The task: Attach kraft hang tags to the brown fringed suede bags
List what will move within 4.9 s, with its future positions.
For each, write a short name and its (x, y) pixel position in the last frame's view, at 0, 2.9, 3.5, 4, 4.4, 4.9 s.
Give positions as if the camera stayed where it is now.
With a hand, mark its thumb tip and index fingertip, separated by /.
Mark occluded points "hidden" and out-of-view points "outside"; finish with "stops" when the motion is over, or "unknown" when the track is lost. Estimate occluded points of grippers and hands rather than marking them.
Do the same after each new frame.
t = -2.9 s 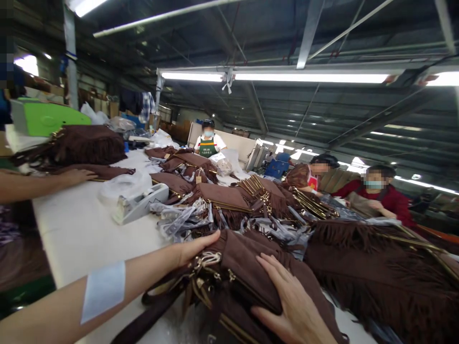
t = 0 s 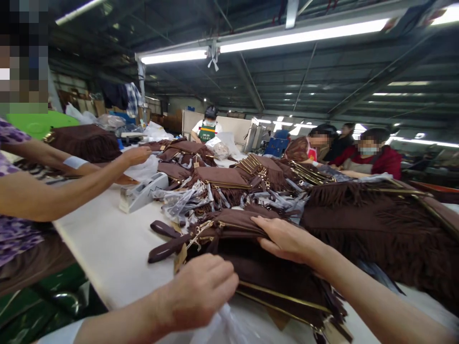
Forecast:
stack of brown fringed suede bags: (258, 263) (273, 205) (319, 137) (352, 138) (271, 240) (262, 234)
crumpled clear plastic wrapper: (222, 328) (208, 278) stops
left hand: (224, 284)/(244, 270) (253, 186)/(253, 189) (279, 147)/(283, 146) (322, 166)/(334, 175) unknown
right hand: (263, 240)/(251, 223) (276, 205)/(271, 202) (322, 141)/(316, 145) (340, 138)/(338, 119) (276, 253)/(250, 217) (266, 270)/(263, 220)

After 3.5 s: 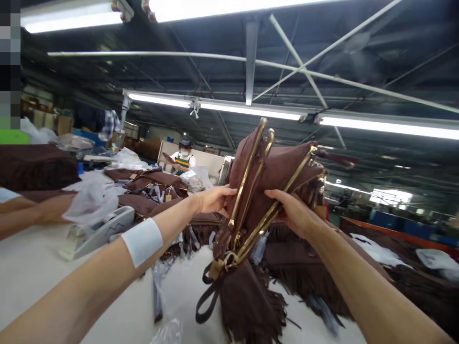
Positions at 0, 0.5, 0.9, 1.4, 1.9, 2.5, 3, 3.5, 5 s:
stack of brown fringed suede bags: (265, 191) (283, 194) (238, 283) (230, 276) (235, 280) (236, 275) (237, 282) (237, 264) (242, 236)
left hand: (240, 195)/(244, 193) (270, 211)/(278, 219) unknown
right hand: (267, 194)/(264, 196) (276, 194)/(274, 181) (242, 297)/(219, 258) (233, 320)/(231, 260) (300, 322)/(295, 319) (282, 268)/(287, 264) (289, 275)/(288, 280) (279, 230)/(283, 224) (256, 218)/(242, 215)

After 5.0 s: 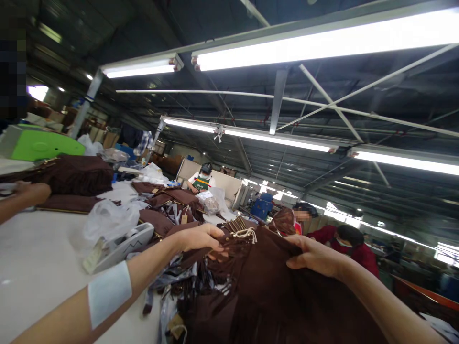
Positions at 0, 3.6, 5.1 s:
stack of brown fringed suede bags: (276, 291) outside (116, 316)
right hand: (292, 269)/(274, 261) (273, 334)/(256, 298) (183, 297)/(182, 295)

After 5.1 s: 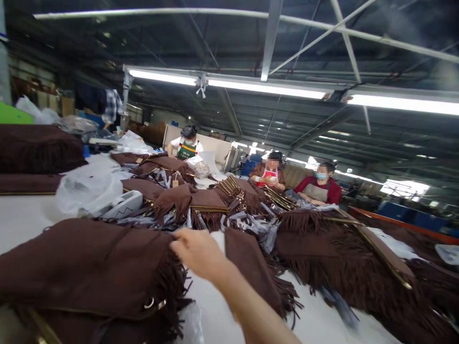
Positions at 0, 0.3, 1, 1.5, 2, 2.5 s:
stack of brown fringed suede bags: (93, 277) (102, 270) (164, 248) stops
single brown fringed suede bag: (252, 269) (252, 272) (271, 301) (281, 296) (271, 285) (276, 284)
right hand: (174, 247)/(175, 245) (243, 299)/(245, 275) (275, 338)/(254, 318) (241, 328)/(230, 329) outside (286, 332)/(271, 307)

